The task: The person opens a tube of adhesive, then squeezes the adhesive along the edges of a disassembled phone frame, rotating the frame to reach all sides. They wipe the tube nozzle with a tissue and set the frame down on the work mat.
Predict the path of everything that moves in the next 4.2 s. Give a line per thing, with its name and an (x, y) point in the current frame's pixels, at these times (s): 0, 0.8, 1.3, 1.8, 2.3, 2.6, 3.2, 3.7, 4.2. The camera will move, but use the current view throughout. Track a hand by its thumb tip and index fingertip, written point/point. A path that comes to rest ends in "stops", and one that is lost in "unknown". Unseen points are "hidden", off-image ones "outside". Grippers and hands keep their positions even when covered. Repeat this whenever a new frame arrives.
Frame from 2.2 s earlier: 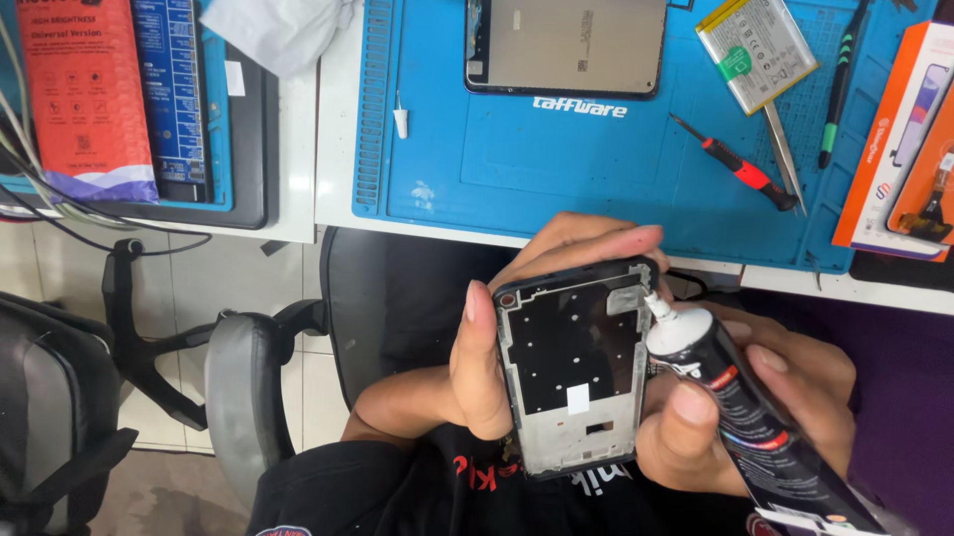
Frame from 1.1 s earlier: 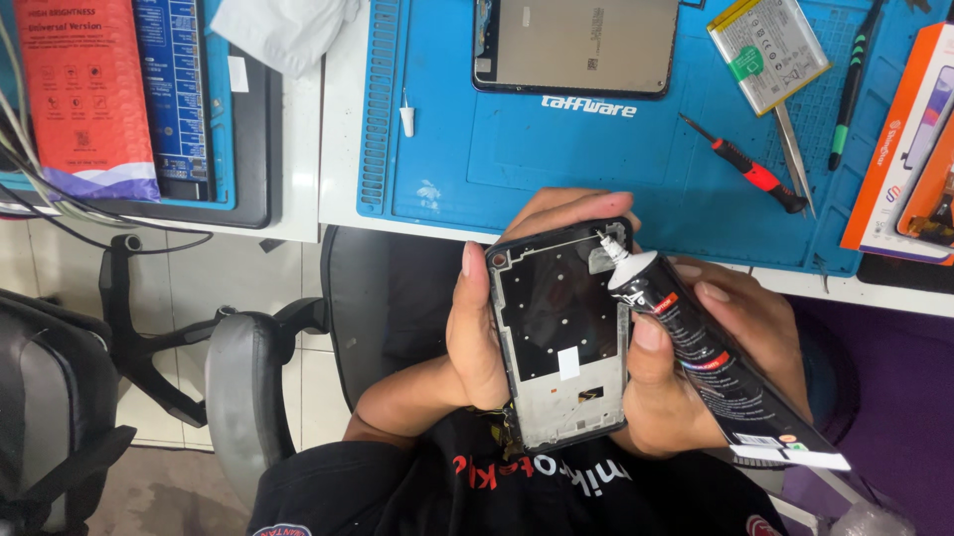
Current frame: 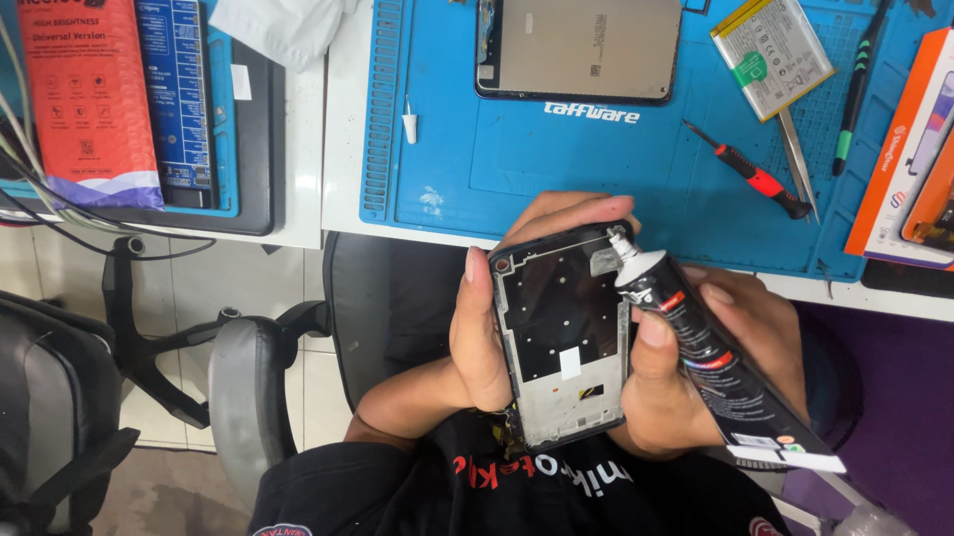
disassembled phone frame: (563, 338) (557, 336) (557, 333) (558, 331) (555, 329) (554, 330) (554, 327) (556, 253) (653, 257)
black adhesive tube: (710, 362) (702, 359) (698, 357) (701, 354) (703, 351) (700, 351) (710, 358) (749, 275) (881, 148)
left hand: (466, 252)/(609, 218) (459, 254)/(606, 220) (461, 251)/(603, 218) (463, 250)/(603, 215) (459, 244)/(601, 213) (459, 243)/(601, 213) (449, 240)/(595, 202) (418, 301)/(488, 174) (480, 221)/(625, 196)
right hand: (654, 313)/(725, 294) (653, 308)/(718, 286) (649, 304)/(716, 289) (653, 303)/(716, 288) (651, 300)/(713, 284) (644, 300)/(708, 280) (665, 313)/(733, 293) (755, 280)/(744, 233) (906, 207)/(877, 160)

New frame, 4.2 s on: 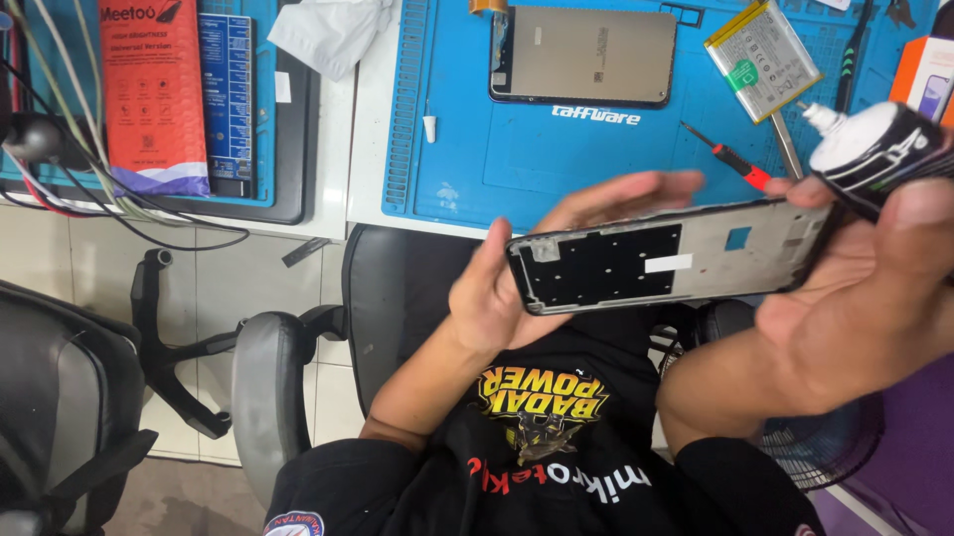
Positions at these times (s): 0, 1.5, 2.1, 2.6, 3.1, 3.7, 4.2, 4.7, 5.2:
disassembled phone frame: (663, 259) (680, 205) (679, 208) (678, 212) (673, 213) (669, 214) stops
black adhesive tube: (890, 156) (647, 359) (644, 359) (647, 357) (640, 356) (650, 349) stops
left hand: (494, 216)/(634, 196) (556, 212)/(669, 160) (557, 215)/(668, 165) (561, 217)/(666, 165) (558, 215)/(661, 167) (554, 219)/(656, 167) (552, 219)/(654, 171) stops
right hand: (917, 213)/(887, 169) (585, 324)/(639, 299) (584, 323)/(635, 300) (586, 322)/(641, 297) (575, 318)/(632, 295) (592, 319)/(645, 294) (584, 312)/(639, 290) (589, 312)/(645, 292) (594, 306)/(650, 289)

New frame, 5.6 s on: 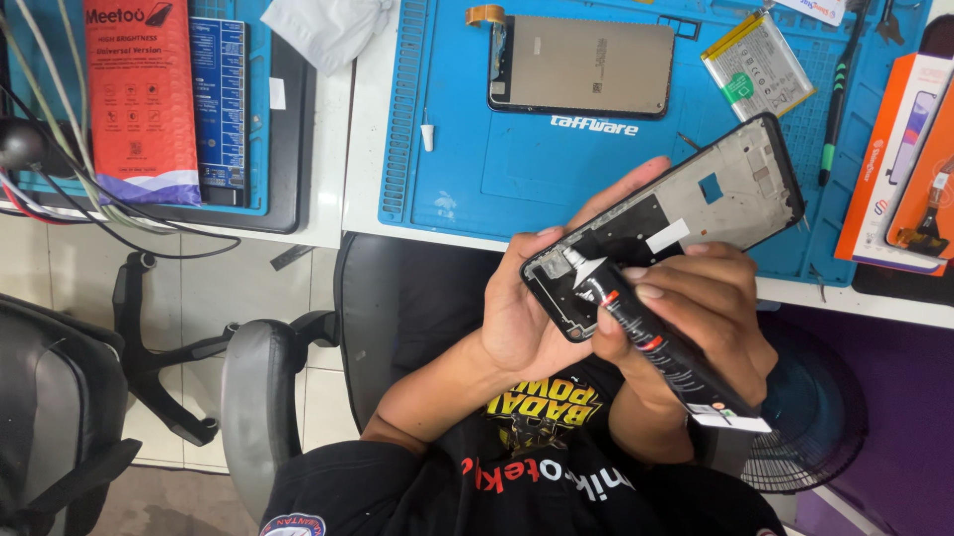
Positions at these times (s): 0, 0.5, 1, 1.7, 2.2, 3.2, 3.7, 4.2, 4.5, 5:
disassembled phone frame: (663, 225) (664, 225) (663, 227) (664, 233) (664, 235) (662, 235) (662, 240) stops
black adhesive tube: (656, 345) (650, 348) (668, 338) (671, 344) (676, 339) (678, 333) (685, 335) (684, 338) (679, 341) (703, 329)
left hand: (552, 221)/(650, 182) (552, 223)/(648, 187) (553, 223)/(650, 186) (554, 228)/(652, 195) (554, 231)/(649, 198) (554, 229)/(652, 194) (554, 233)/(655, 197) stops
right hand: (599, 310)/(649, 293) (596, 307)/(649, 292) (610, 300)/(664, 287) (616, 296)/(669, 283) (625, 299)/(673, 285) (623, 299)/(673, 286) (629, 295)/(683, 283) (631, 291)/(684, 282) (626, 300)/(678, 287) (651, 290)/(704, 284)

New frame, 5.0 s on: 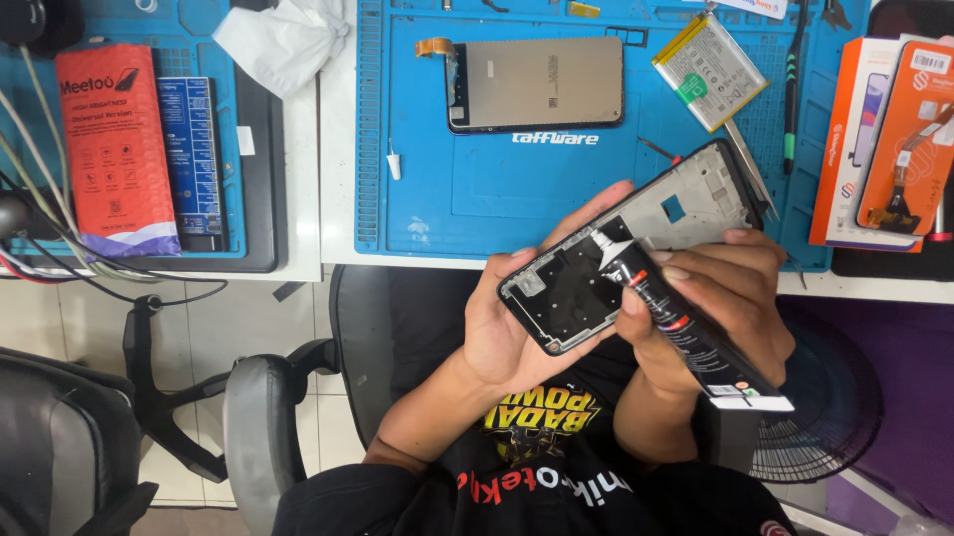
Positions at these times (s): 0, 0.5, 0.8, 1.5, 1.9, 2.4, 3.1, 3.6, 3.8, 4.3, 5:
disassembled phone frame: (632, 246) (632, 247) (632, 248) (632, 254) (631, 255) (629, 256) (626, 257) (624, 256) (623, 256) (621, 257) (602, 294)
black adhesive tube: (678, 325) (685, 322) (687, 324) (694, 330) (696, 330) (702, 324) (695, 327) (694, 322) (699, 318) (714, 319) (800, 357)
left hand: (523, 242)/(619, 203) (522, 245)/(622, 200) (523, 245)/(623, 200) (527, 251)/(626, 200) (525, 251)/(626, 200) (524, 251)/(625, 203) (524, 252)/(623, 205) (523, 252)/(620, 205) (523, 253)/(618, 204) (520, 254)/(615, 204) (523, 272)/(614, 217)
right hand: (624, 290)/(675, 279) (630, 288)/(683, 275) (636, 290)/(684, 278) (641, 291)/(691, 282) (645, 291)/(694, 282) (651, 287)/(699, 277) (648, 284)/(695, 277) (649, 282)/(697, 273) (653, 280)/(702, 271) (663, 287)/(720, 276) (712, 341)/(784, 292)

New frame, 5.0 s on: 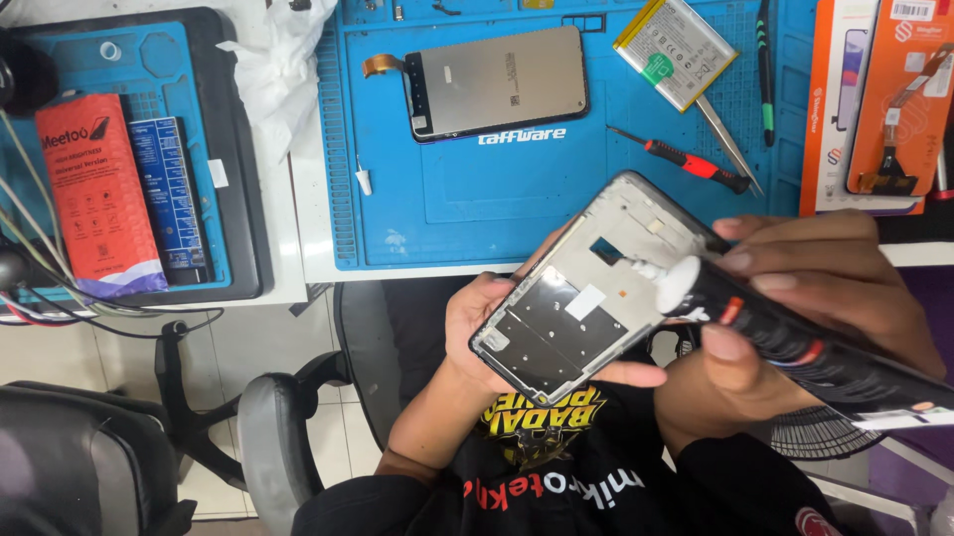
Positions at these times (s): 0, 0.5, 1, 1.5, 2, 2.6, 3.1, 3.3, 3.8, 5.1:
disassembled phone frame: (592, 290) (591, 275) (600, 267) (604, 273) (605, 272) (604, 276) (605, 277) stops
black adhesive tube: (797, 348) (757, 287) (734, 267) (718, 280) (719, 280) (721, 285) (721, 289) (734, 278) (741, 276) (751, 279)
left hand: (505, 275)/(600, 207) (510, 262)/(590, 181) (532, 254)/(598, 170) (537, 260)/(601, 181) (538, 262)/(602, 182) (533, 260)/(601, 182) (532, 265)/(603, 186) (533, 265)/(603, 186) (533, 267)/(605, 190) (537, 273)/(609, 195)
right hand: (697, 337)/(777, 276) (644, 278)/(684, 227) (637, 273)/(671, 223) (628, 297)/(656, 237) (624, 291)/(662, 229) (628, 294)/(668, 232) (630, 298)/(669, 236) (641, 279)/(679, 229) (644, 279)/(688, 224) (649, 271)/(696, 221)

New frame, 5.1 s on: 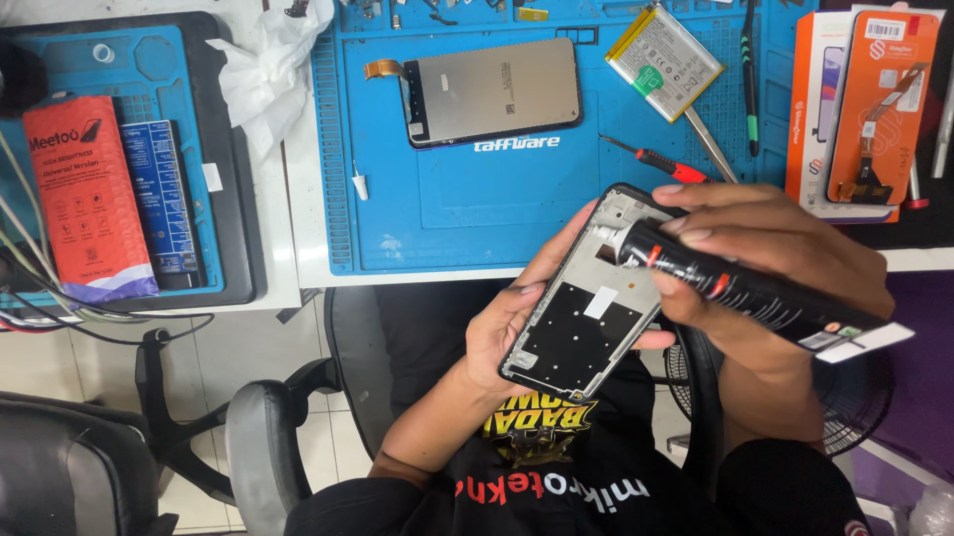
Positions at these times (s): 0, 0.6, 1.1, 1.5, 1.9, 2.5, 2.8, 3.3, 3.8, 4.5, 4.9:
black adhesive tube: (744, 290) (748, 285) (751, 284) (756, 282) (752, 282) (753, 283) (758, 282) (763, 283) (776, 274) (757, 288) (750, 287)
right hand: (646, 281)/(690, 234) (652, 278)/(699, 233) (658, 276)/(704, 226) (663, 272)/(709, 223) (658, 267)/(708, 227) (657, 268)/(709, 228) (662, 265)/(712, 228) (670, 262)/(723, 225) (677, 258)/(735, 220) (666, 266)/(728, 232) (665, 264)/(724, 231)

